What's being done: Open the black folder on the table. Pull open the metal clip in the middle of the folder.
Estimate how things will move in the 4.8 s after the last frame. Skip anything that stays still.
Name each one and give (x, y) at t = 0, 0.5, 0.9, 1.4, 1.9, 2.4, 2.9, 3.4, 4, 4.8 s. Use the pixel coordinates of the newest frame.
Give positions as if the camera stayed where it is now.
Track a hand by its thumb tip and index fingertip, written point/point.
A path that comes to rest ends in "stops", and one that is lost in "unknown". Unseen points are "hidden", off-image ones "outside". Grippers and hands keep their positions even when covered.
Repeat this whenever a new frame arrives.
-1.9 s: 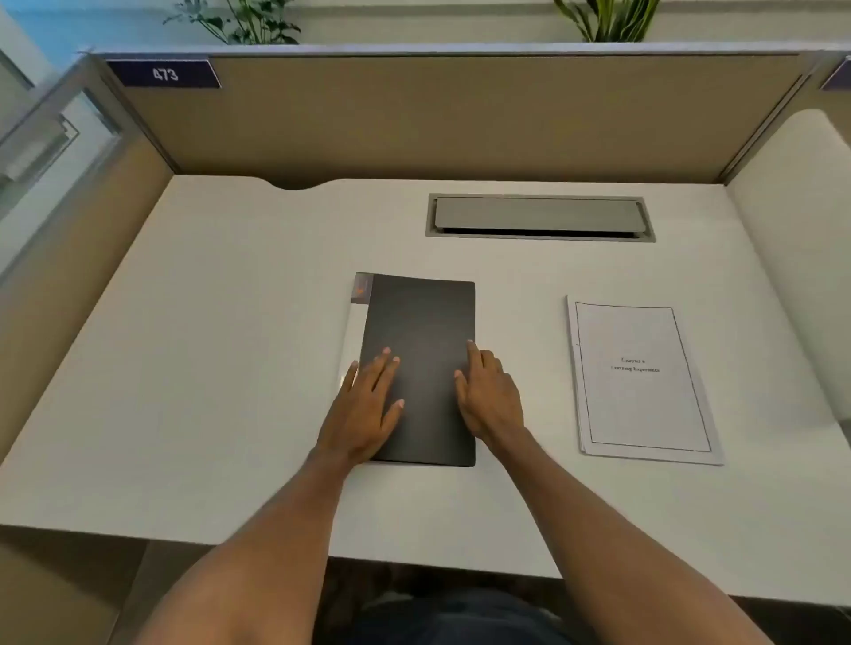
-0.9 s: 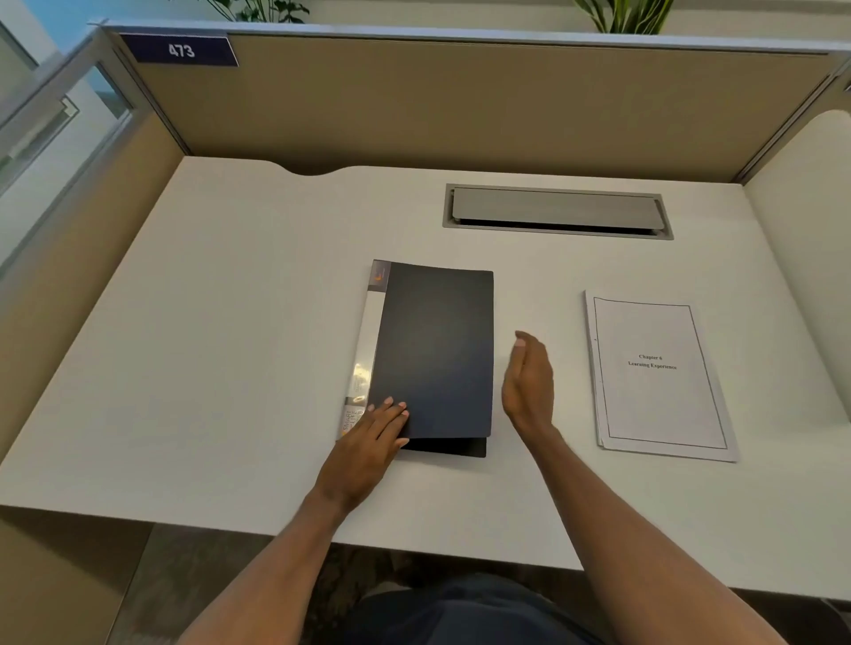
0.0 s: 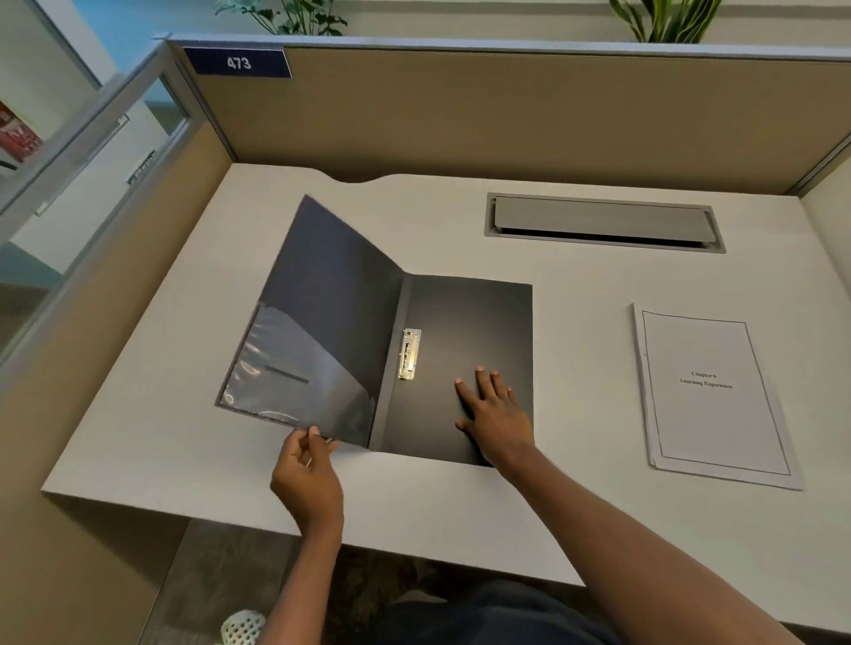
left hand: (314, 432)/(321, 432) (306, 439)/(305, 446) (311, 436)/(297, 415) (393, 392)/(376, 331) (410, 397)/(387, 323) (410, 398)/(386, 324) (410, 399)/(385, 323) (411, 396)/(386, 322) (412, 397)/(386, 323) (421, 363)/(408, 316)
right hand: (459, 417)/(461, 375) (460, 418)/(461, 376) (459, 419)/(461, 376) (428, 380)/(444, 355) (395, 364)/(432, 344) (398, 363)/(429, 344) (401, 346)/(398, 344) (414, 309)/(406, 306) (416, 309)/(410, 311) (457, 329)/(464, 303)

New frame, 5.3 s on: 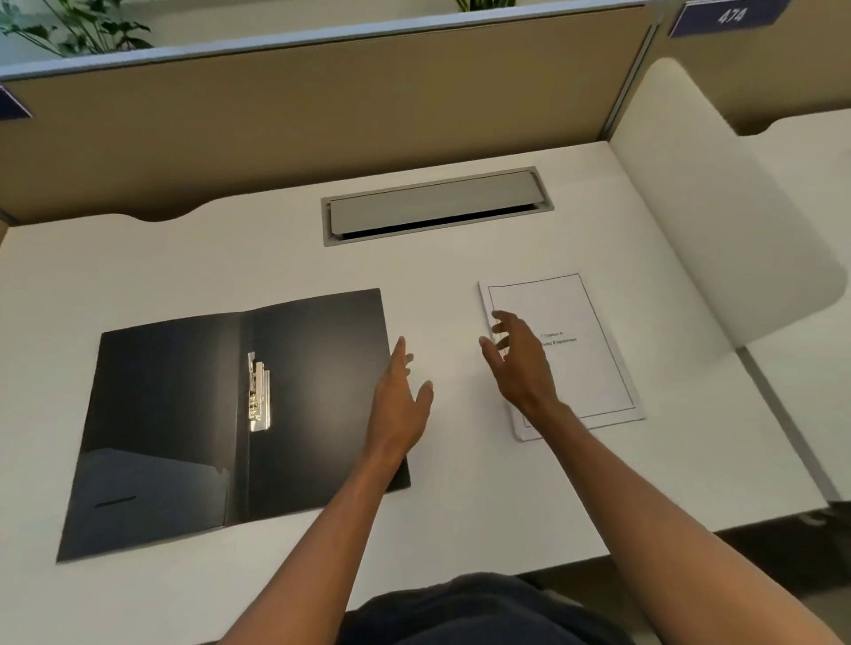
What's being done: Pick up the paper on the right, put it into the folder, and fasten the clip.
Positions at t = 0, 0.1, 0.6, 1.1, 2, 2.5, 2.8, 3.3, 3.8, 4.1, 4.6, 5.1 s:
stack of white printed paper: (558, 350) (558, 350) (558, 350) (559, 351) (566, 346) (557, 320) (508, 323) (384, 355) (343, 377) (336, 382) (330, 392) (332, 393)
left hand: (430, 382)/(398, 338) (460, 376)/(430, 337) (517, 362)/(484, 338) (528, 351)/(522, 357) (514, 337)/(517, 324) (499, 307)/(508, 298) (449, 307)/(456, 299) (318, 348)/(319, 340) (217, 372)/(219, 359) (242, 399)/(233, 370) (246, 401)/(235, 370) (219, 367)/(228, 354)
right hand: (484, 339)/(494, 315) (529, 332)/(540, 312) (600, 346)/(625, 328) (589, 370)/(619, 333) (602, 338)/(626, 321) (597, 315)/(588, 316) (552, 312)/(544, 303) (419, 338)/(414, 335) (370, 361)/(368, 359) (361, 365)/(358, 361) (350, 373)/(358, 373) (353, 358)/(375, 355)

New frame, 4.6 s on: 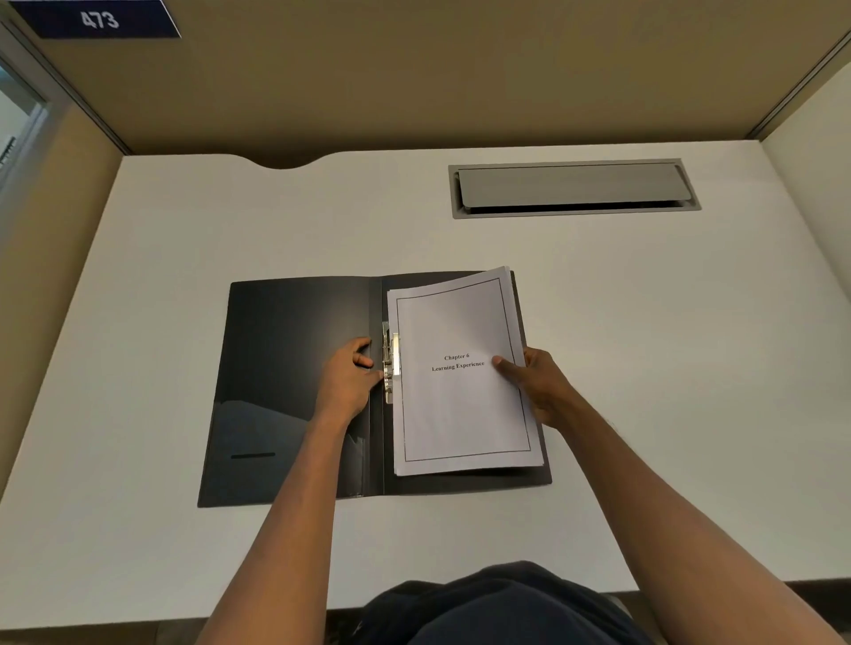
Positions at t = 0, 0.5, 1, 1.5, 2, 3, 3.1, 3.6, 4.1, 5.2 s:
left hand: (380, 372)/(366, 338) (359, 334)/(363, 320) (394, 294)/(395, 281) (391, 301)/(390, 289) (426, 285)/(439, 278) (437, 286)/(451, 280) (430, 281)/(440, 270) (376, 430)/(378, 419) (404, 436)/(402, 419) (405, 436)/(392, 414)
right hand: (493, 359)/(493, 359) (499, 343)/(513, 343) (513, 363)/(523, 353) (512, 369)/(522, 357) (489, 455)/(476, 447) (491, 474)/(480, 471) (506, 451)/(497, 443) (516, 398)/(524, 382) (526, 399)/(526, 376) (513, 404)/(522, 372)

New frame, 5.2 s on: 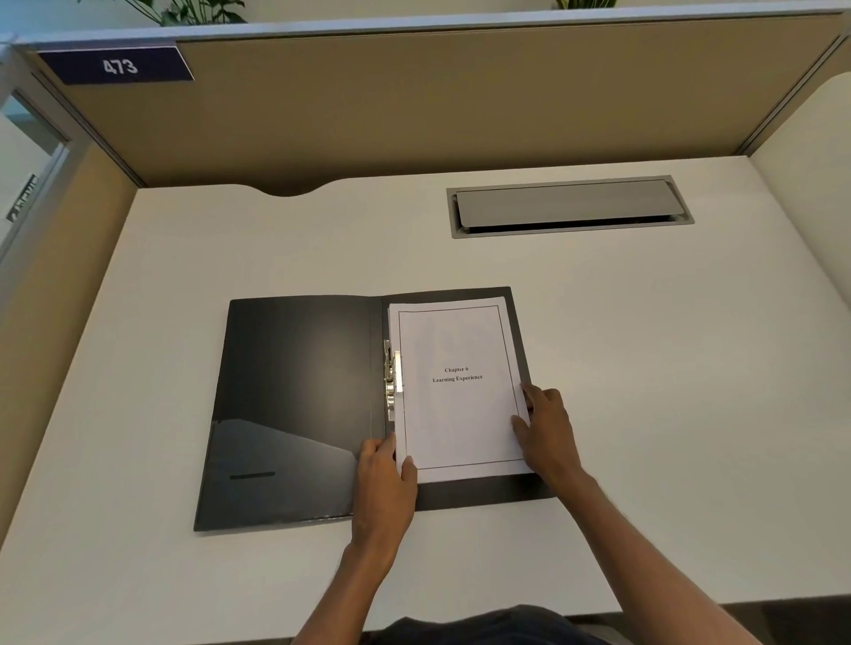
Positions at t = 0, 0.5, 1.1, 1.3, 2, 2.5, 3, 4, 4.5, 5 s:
left hand: (410, 453)/(396, 430) (410, 455)/(399, 431) (389, 429)/(379, 410) (377, 362)/(369, 343) (383, 350)/(386, 334) (386, 319)/(389, 316) (389, 309)/(395, 306) (389, 312)/(394, 309) (392, 335)/(395, 337) (387, 340)/(389, 343)
right hand: (517, 418)/(525, 386) (515, 414)/(528, 381) (439, 419)/(432, 372) (438, 419)/(430, 371) (433, 420)/(429, 373) (466, 399)/(488, 360) (512, 400)/(522, 374) (446, 435)/(439, 399) (442, 432)/(437, 396) (435, 435)/(431, 399)

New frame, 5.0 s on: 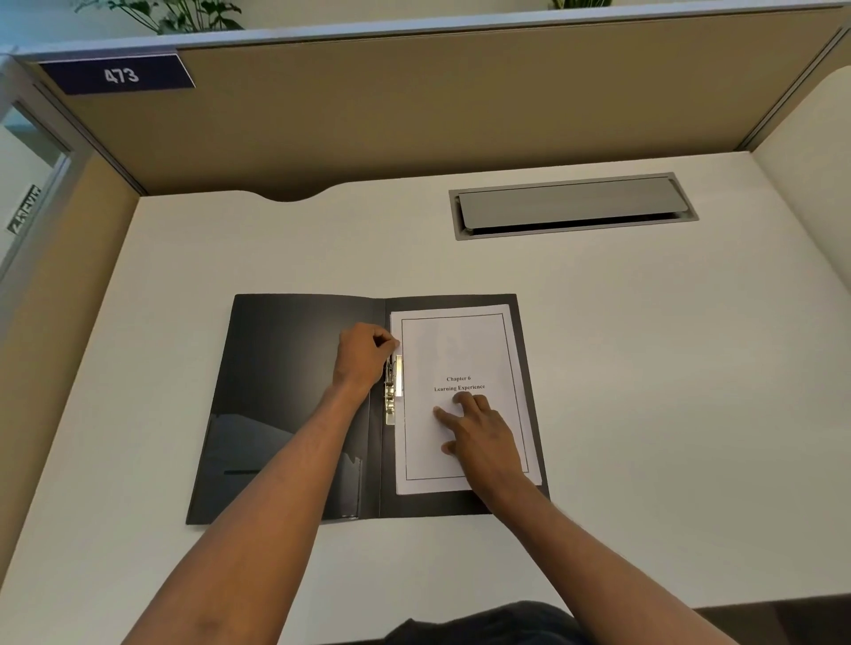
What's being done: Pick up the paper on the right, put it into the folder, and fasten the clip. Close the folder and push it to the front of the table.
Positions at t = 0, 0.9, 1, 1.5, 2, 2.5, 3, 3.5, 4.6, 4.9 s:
black folder with metal clip: (371, 406) (371, 406) (371, 406) (371, 406) (371, 406) (371, 406) (371, 406) (371, 406) (427, 407) (508, 412)
left hand: (393, 344)/(395, 347) (396, 369)/(393, 365) (397, 382)/(394, 379) (391, 400)/(380, 402) (394, 415)/(384, 420) (393, 416)/(385, 420) (393, 416)/(389, 423) (424, 414)/(426, 421) (261, 351)/(263, 365) (431, 301)/(428, 315)
right hand: (444, 439)/(439, 403) (443, 442)/(438, 403) (444, 442)/(438, 403) (443, 442)/(438, 404) (444, 441)/(437, 402) (443, 441)/(438, 404) (501, 413)/(517, 385) (542, 413)/(550, 386) (505, 427)/(520, 383) (509, 419)/(519, 381)

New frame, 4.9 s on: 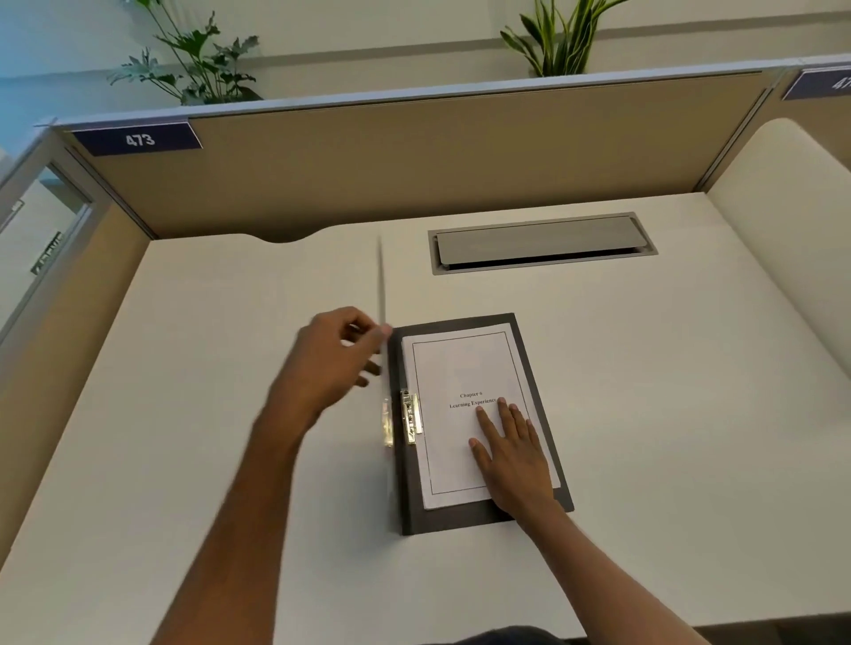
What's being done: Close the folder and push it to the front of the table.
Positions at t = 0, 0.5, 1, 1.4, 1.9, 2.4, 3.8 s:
black folder with metal clip: (432, 415) (487, 406) (489, 417) (490, 419) (491, 420) (473, 404) (363, 287)
left hand: (385, 325)/(383, 338) (475, 386)/(463, 362) (485, 418)/(470, 381) (457, 420)/(435, 384) (427, 406)/(412, 399) (407, 397)/(396, 387) (318, 281)/(309, 288)
right hand: (475, 440)/(485, 404) (511, 363)/(526, 329) (514, 417)/(539, 370) (504, 437)/(512, 392) (506, 437)/(512, 393) (510, 399)/(533, 368) (396, 286)/(421, 270)

